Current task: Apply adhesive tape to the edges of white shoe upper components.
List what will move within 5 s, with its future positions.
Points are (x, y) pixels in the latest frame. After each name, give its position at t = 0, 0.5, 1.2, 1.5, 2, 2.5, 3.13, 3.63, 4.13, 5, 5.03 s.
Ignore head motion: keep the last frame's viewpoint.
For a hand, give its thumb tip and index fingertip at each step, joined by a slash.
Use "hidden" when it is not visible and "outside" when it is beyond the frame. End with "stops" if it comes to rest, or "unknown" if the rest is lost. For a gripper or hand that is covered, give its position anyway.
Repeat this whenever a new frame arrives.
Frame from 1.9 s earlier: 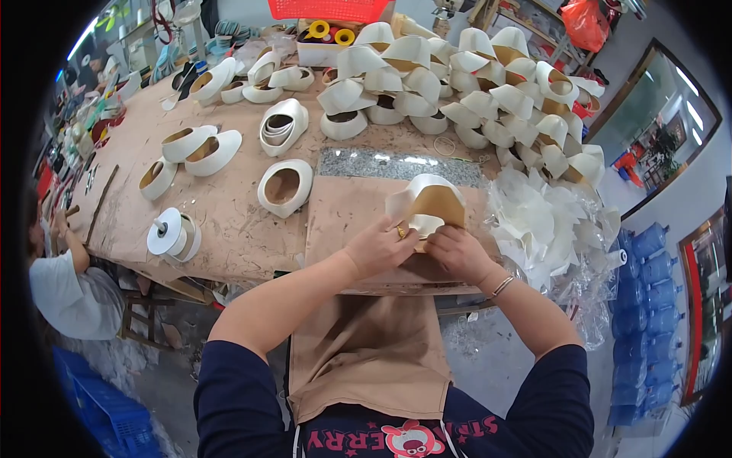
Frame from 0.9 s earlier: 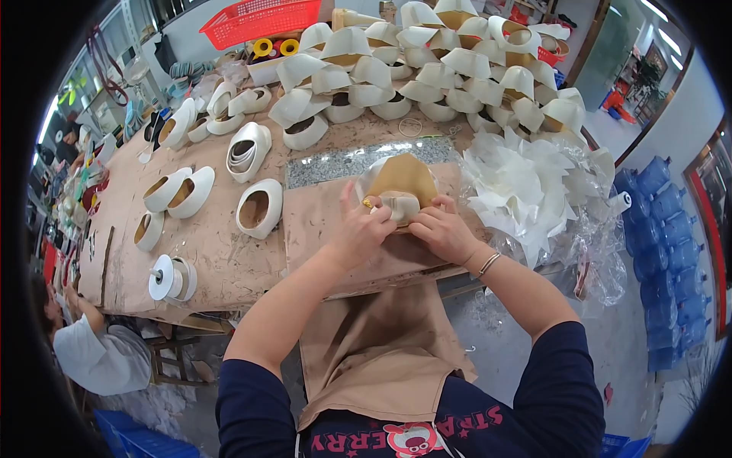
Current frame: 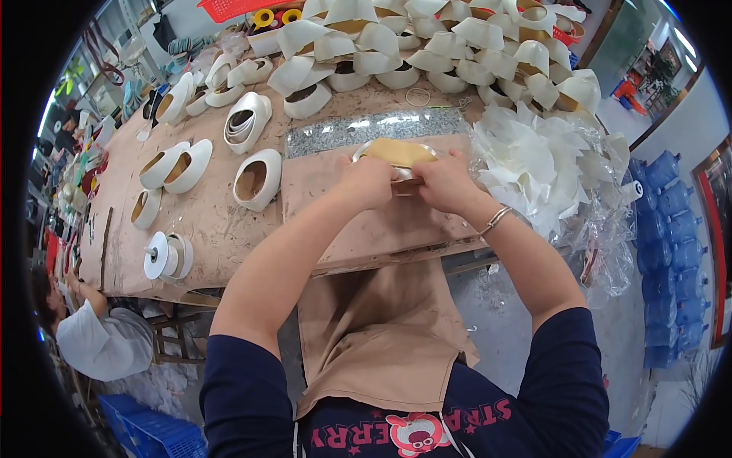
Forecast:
white shoe upper with tan lining: (396, 160) (393, 160) (393, 155) (391, 156) (390, 151) (390, 154) (393, 150) (401, 162) (388, 161) (381, 136) (377, 133)
left hand: (387, 192)/(389, 192) (390, 200)/(392, 191) (379, 189)/(388, 192) (377, 186)/(385, 182) (386, 188)/(384, 180) (391, 187)/(387, 179) (393, 187)/(393, 181) (390, 190)/(384, 183) (367, 202)/(371, 196) (386, 190)/(384, 181) (390, 185)/(388, 175)
right hand: (423, 189)/(420, 185) (416, 189)/(414, 185) (416, 182)/(407, 183) (412, 180)/(406, 181) (402, 187)/(405, 184) (414, 191)/(411, 176) (408, 185)/(413, 178) (402, 212)/(397, 196) (408, 212)/(395, 197) (433, 153)/(428, 138) (439, 142)/(437, 129)

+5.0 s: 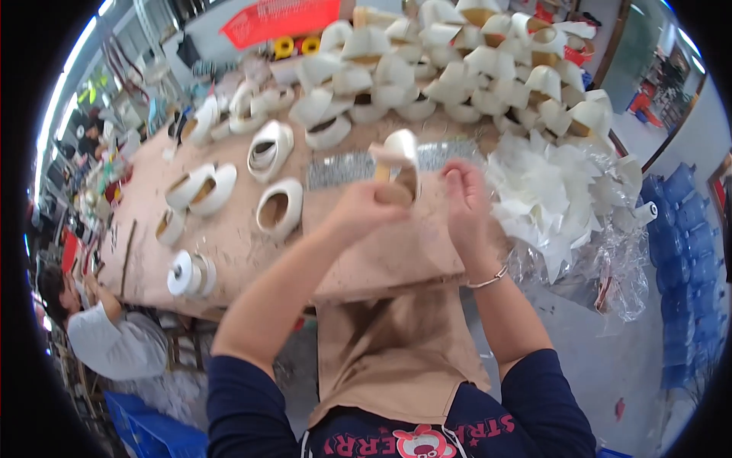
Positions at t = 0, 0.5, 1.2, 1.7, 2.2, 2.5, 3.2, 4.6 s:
white shoe upper with tan lining: (396, 166) (401, 206) (413, 189) (402, 194) (397, 194) (400, 194) (407, 193) (377, 200)
left hand: (408, 217)/(406, 207) (377, 234)/(385, 225) (392, 232)/(401, 233) (401, 229)/(406, 232) (399, 228)/(405, 232) (398, 236)/(389, 233) (385, 233)/(384, 234) (367, 237)/(371, 233)
right hand: (454, 175)/(453, 162) (431, 173)/(419, 182) (442, 251)/(427, 239) (436, 241)/(425, 224) (430, 250)/(415, 234) (430, 248)/(418, 232) (422, 251)/(411, 233) (392, 252)/(380, 235)

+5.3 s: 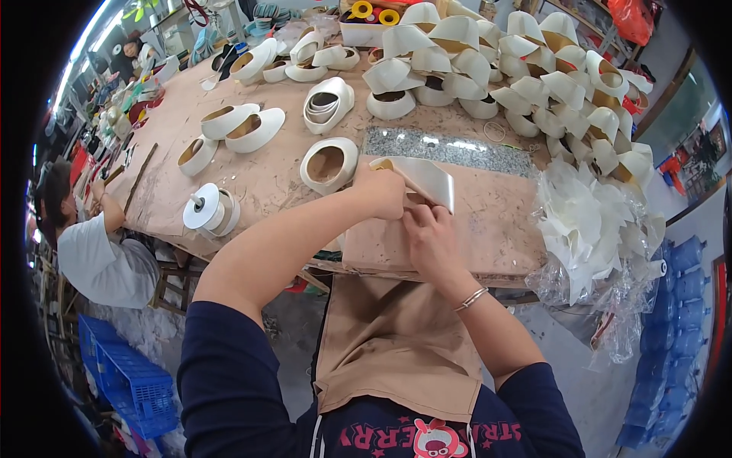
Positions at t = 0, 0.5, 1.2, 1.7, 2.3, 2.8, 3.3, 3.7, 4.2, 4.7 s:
white shoe upper with tan lining: (416, 183) (406, 188) (414, 182) (434, 188) (432, 190) (423, 193) (434, 197) (430, 205) (405, 191) (418, 185)
left hand: (390, 207)/(389, 207) (378, 213)/(375, 209) (442, 252)/(432, 216) (451, 238)/(449, 225) (440, 209)/(442, 197) (415, 192)/(412, 185) (409, 197)/(407, 192) (438, 242)/(431, 236) (424, 236)/(420, 232) (393, 245)/(398, 229)
right hand: (418, 233)/(413, 217) (397, 234)/(397, 211) (449, 197)/(459, 157) (462, 199)/(469, 168) (470, 173)/(466, 157) (437, 211)/(437, 196) (446, 221)/(441, 201) (448, 236)/(441, 216) (434, 223)/(431, 208) (429, 223)/(426, 206)

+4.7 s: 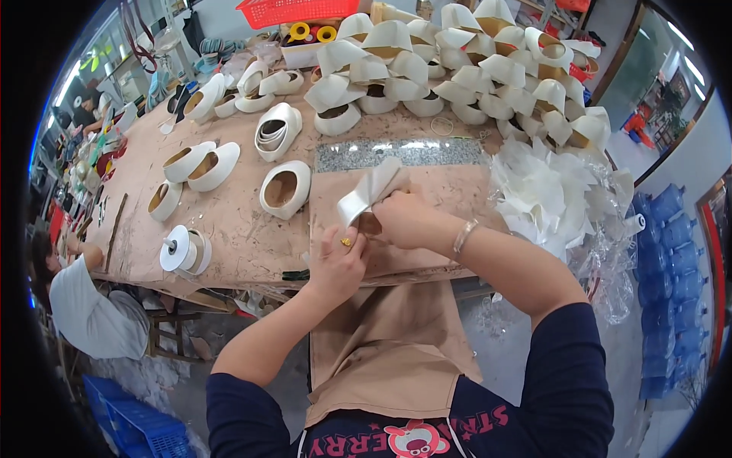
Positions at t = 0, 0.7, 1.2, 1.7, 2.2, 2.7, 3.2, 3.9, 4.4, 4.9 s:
white shoe upper with tan lining: (372, 197) (380, 199) (387, 198) (381, 199) (394, 215) (398, 212) (386, 197) (383, 198) (385, 204) (385, 219)
left hand: (358, 259)/(360, 243) (404, 282)/(379, 239) (415, 285)/(390, 238) (414, 287)/(393, 238) (413, 290)/(399, 232) (410, 299)/(407, 239) (336, 248)/(341, 236) (396, 239)/(387, 235) (335, 210)/(369, 213) (370, 225)/(372, 213)
right hand: (388, 231)/(383, 216) (401, 229)/(398, 221) (401, 222)/(398, 216) (424, 210)/(416, 208) (420, 221)/(423, 217) (405, 245)/(405, 226) (365, 259)/(378, 224) (407, 201)/(386, 209) (354, 241)/(374, 250) (389, 233)/(388, 235)

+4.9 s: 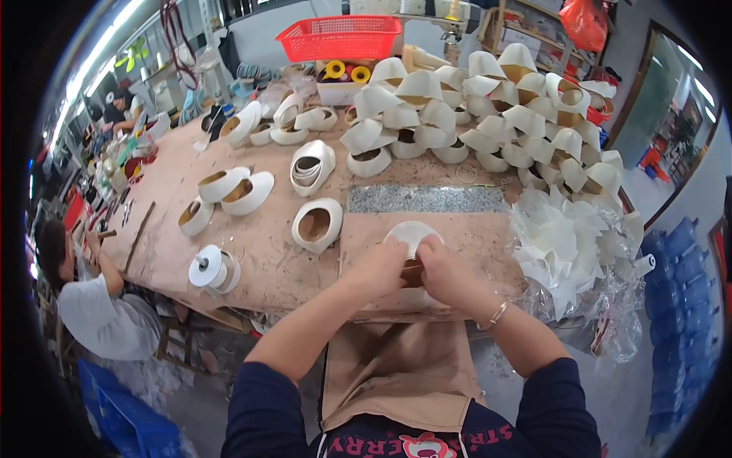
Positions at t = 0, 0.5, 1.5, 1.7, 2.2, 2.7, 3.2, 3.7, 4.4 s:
white shoe upper with tan lining: (413, 259) (421, 282) (413, 295) (414, 295) (417, 286) (421, 296) (429, 293) (431, 292) (419, 258)
left hand: (398, 263)/(400, 252) (406, 270)/(401, 266) (423, 344)/(405, 308) (419, 339)/(404, 303) (428, 331)/(406, 288) (397, 302)/(410, 279) (406, 292)/(424, 278) (420, 295)/(433, 276) (404, 236)/(410, 218)
right hand: (416, 273)/(415, 274) (441, 265)/(443, 258) (406, 274)/(409, 265) (406, 275)/(410, 268) (412, 268)/(419, 259) (412, 275)/(420, 266) (437, 273)/(431, 253) (447, 281)/(438, 256) (430, 293)/(432, 280)

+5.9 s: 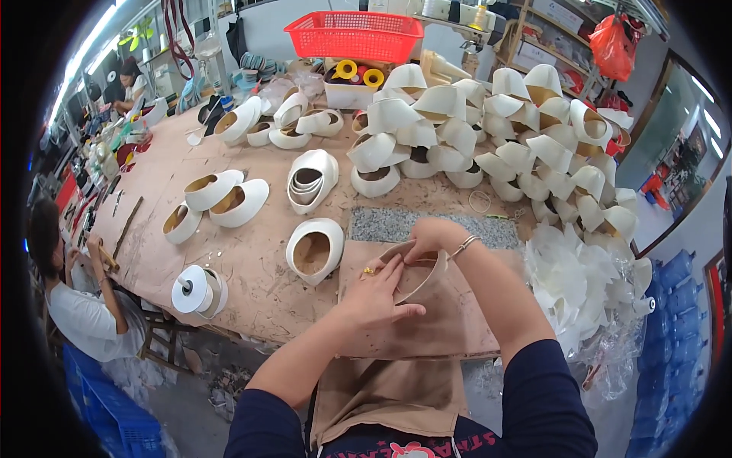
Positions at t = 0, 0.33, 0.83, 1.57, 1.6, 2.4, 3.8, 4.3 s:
white shoe upper with tan lining: (412, 273) (413, 269) (367, 256) (317, 269) (325, 269) (421, 329) (401, 350) (401, 350)
left hand: (421, 317)/(396, 260) (405, 289)/(379, 238) (401, 264)/(394, 242) (331, 305)/(331, 299) (333, 313)/(334, 308) (407, 339)/(404, 314) (381, 376)/(382, 361) (379, 376)/(382, 361)
right hand: (408, 265)/(418, 250) (412, 260)/(420, 246) (397, 248)/(397, 231) (340, 234)/(342, 221) (347, 241)/(344, 233) (482, 410)/(466, 397) (395, 416)/(386, 412) (399, 424)/(391, 421)

